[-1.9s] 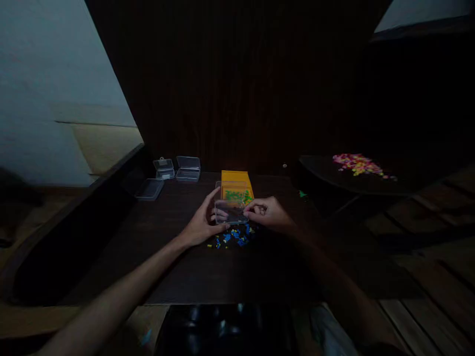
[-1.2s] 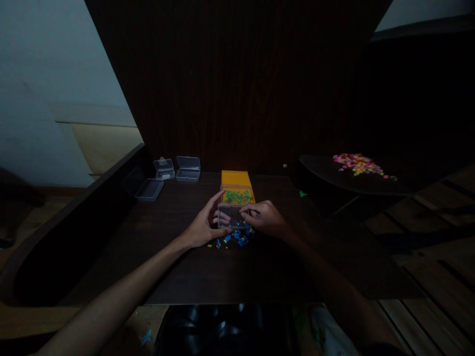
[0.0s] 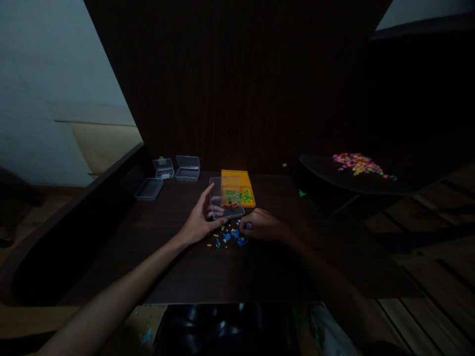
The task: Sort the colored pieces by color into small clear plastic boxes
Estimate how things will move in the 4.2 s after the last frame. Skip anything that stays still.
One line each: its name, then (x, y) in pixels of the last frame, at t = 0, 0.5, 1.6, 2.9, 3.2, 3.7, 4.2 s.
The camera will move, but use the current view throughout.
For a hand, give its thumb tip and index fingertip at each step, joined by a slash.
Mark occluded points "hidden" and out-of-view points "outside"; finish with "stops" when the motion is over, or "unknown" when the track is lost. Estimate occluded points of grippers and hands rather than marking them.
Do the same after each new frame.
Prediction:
clear plastic box with hinged lid: (226, 200) (231, 204) (227, 200) (231, 204) (234, 209) (228, 202) (222, 196)
left hand: (227, 222)/(214, 184) (229, 226)/(219, 187) (227, 223)/(215, 185) (231, 227)/(219, 188) (235, 231)/(226, 191) (230, 222)/(216, 185) (226, 217)/(209, 182)
right hand: (244, 232)/(242, 234) (242, 213)/(241, 214) (243, 234)/(242, 235) (239, 222)/(240, 221) (232, 214)/(231, 212) (241, 209)/(240, 211) (241, 233)/(236, 233)

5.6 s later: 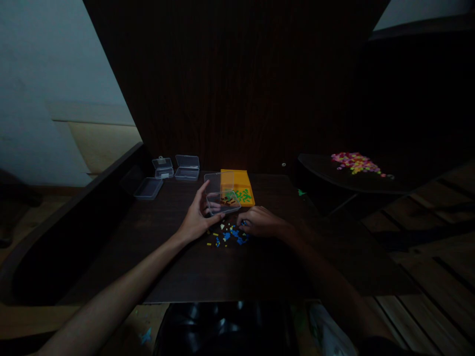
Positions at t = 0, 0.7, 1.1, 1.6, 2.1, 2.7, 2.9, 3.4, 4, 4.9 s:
clear plastic box with hinged lid: (222, 195) (230, 203) (234, 208) (226, 200) (222, 196) (223, 197) (223, 197) (224, 196) (232, 204) (229, 201)
left hand: (225, 216)/(209, 181) (231, 224)/(219, 187) (234, 229)/(226, 191) (228, 221)/(215, 185) (225, 216)/(209, 182) (226, 217)/(211, 183) (226, 217)/(210, 182) (226, 217)/(211, 182) (230, 226)/(219, 187) (228, 223)/(216, 186)
right hand: (241, 228)/(238, 228) (234, 214)/(232, 212) (231, 216)/(228, 214) (248, 204)/(246, 206) (245, 222)/(243, 222) (246, 223)/(243, 223) (246, 224)/(243, 222) (247, 225)/(245, 226) (241, 216)/(241, 217) (249, 203)/(244, 204)

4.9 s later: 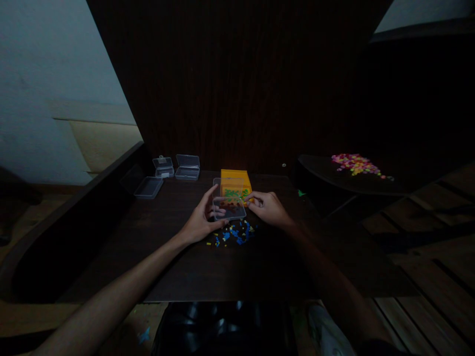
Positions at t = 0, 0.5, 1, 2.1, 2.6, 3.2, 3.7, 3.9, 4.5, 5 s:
clear plastic box with hinged lid: (229, 201) (224, 196) (223, 196) (232, 204) (230, 202) (221, 195) stops
left hand: (228, 223)/(217, 186) (225, 217)/(211, 182) (225, 217)/(211, 183) (230, 225)/(220, 188) (229, 223)/(218, 186) (224, 215)/(209, 181) stops
right hand: (249, 203)/(244, 204) (244, 217)/(240, 216) (247, 219)/(243, 220) (242, 211)/(238, 210) (246, 206)/(241, 205) (239, 217)/(237, 214) (243, 218)/(239, 218) (242, 219)/(238, 218) (242, 223)/(238, 221) (243, 218)/(240, 216)

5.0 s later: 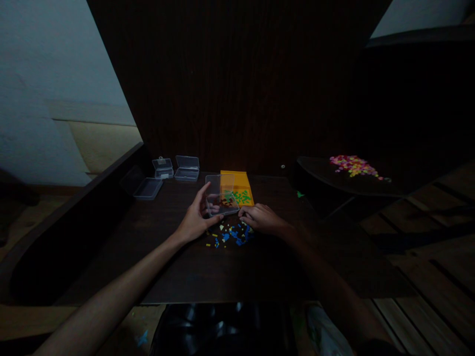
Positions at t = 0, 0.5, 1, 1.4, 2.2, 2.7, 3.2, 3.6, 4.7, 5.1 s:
clear plastic box with hinged lid: (222, 197) (228, 202) (233, 209) (233, 208) (230, 204) (218, 193) (219, 194) (220, 195) (230, 204) (229, 202)
left hand: (224, 217)/(210, 183) (228, 224)/(217, 188) (232, 229)/(223, 192) (231, 229)/(222, 192) (229, 225)/(218, 189) (222, 214)/(205, 181) (223, 214)/(208, 182) (224, 215)/(209, 182) (230, 226)/(219, 189) (229, 224)/(217, 187)
right hand: (242, 219)/(239, 217) (242, 211)/(239, 209) (241, 214)/(239, 212) (243, 214)/(239, 212) (247, 207)/(238, 204) (240, 218)/(236, 214) (239, 220)/(234, 216) (242, 215)/(241, 215) (240, 209)/(239, 209) (245, 208)/(237, 205)

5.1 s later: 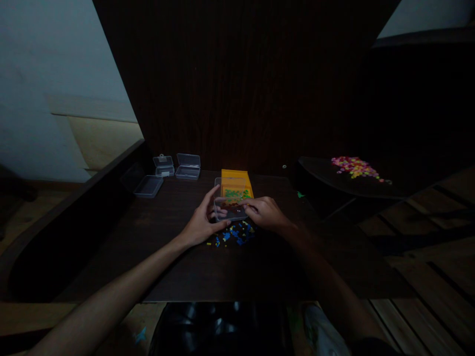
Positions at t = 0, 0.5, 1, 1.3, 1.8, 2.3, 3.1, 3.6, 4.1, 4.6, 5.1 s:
clear plastic box with hinged lid: (230, 202) (228, 200) (228, 199) (220, 192) (219, 191) (221, 193) (230, 202) (228, 200) (221, 194) stops
left hand: (230, 224)/(219, 186) (229, 222)/(217, 185) (228, 221)/(216, 184) (225, 214)/(209, 179) (224, 213)/(207, 179) (225, 215)/(210, 180) (230, 224)/(219, 187) (228, 222)/(217, 185) (224, 214)/(209, 181) stops
right hand: (246, 207)/(238, 204) (245, 207)/(236, 203) (244, 205)/(236, 203) (250, 206)/(246, 207) (236, 224)/(237, 220) (246, 206)/(245, 206) (241, 214)/(239, 216) (246, 215)/(239, 217) (248, 212)/(243, 214) (235, 219)/(234, 218) (243, 203)/(243, 205)

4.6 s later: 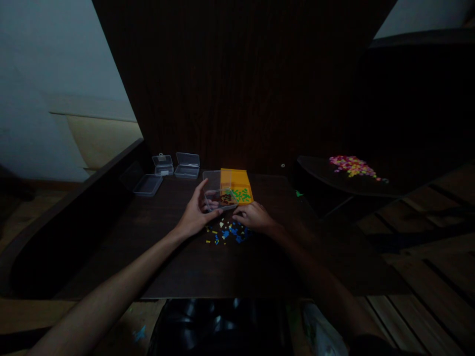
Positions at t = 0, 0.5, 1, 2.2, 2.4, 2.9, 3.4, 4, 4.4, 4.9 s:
right hand: (234, 218)/(233, 217) (242, 201)/(242, 203) (221, 209)/(219, 211) (235, 201)/(228, 202) (238, 217)/(233, 221) (236, 216)/(231, 217) (233, 214)/(230, 217) (231, 204)/(229, 204) (222, 206)/(221, 207) (223, 202)/(220, 202)

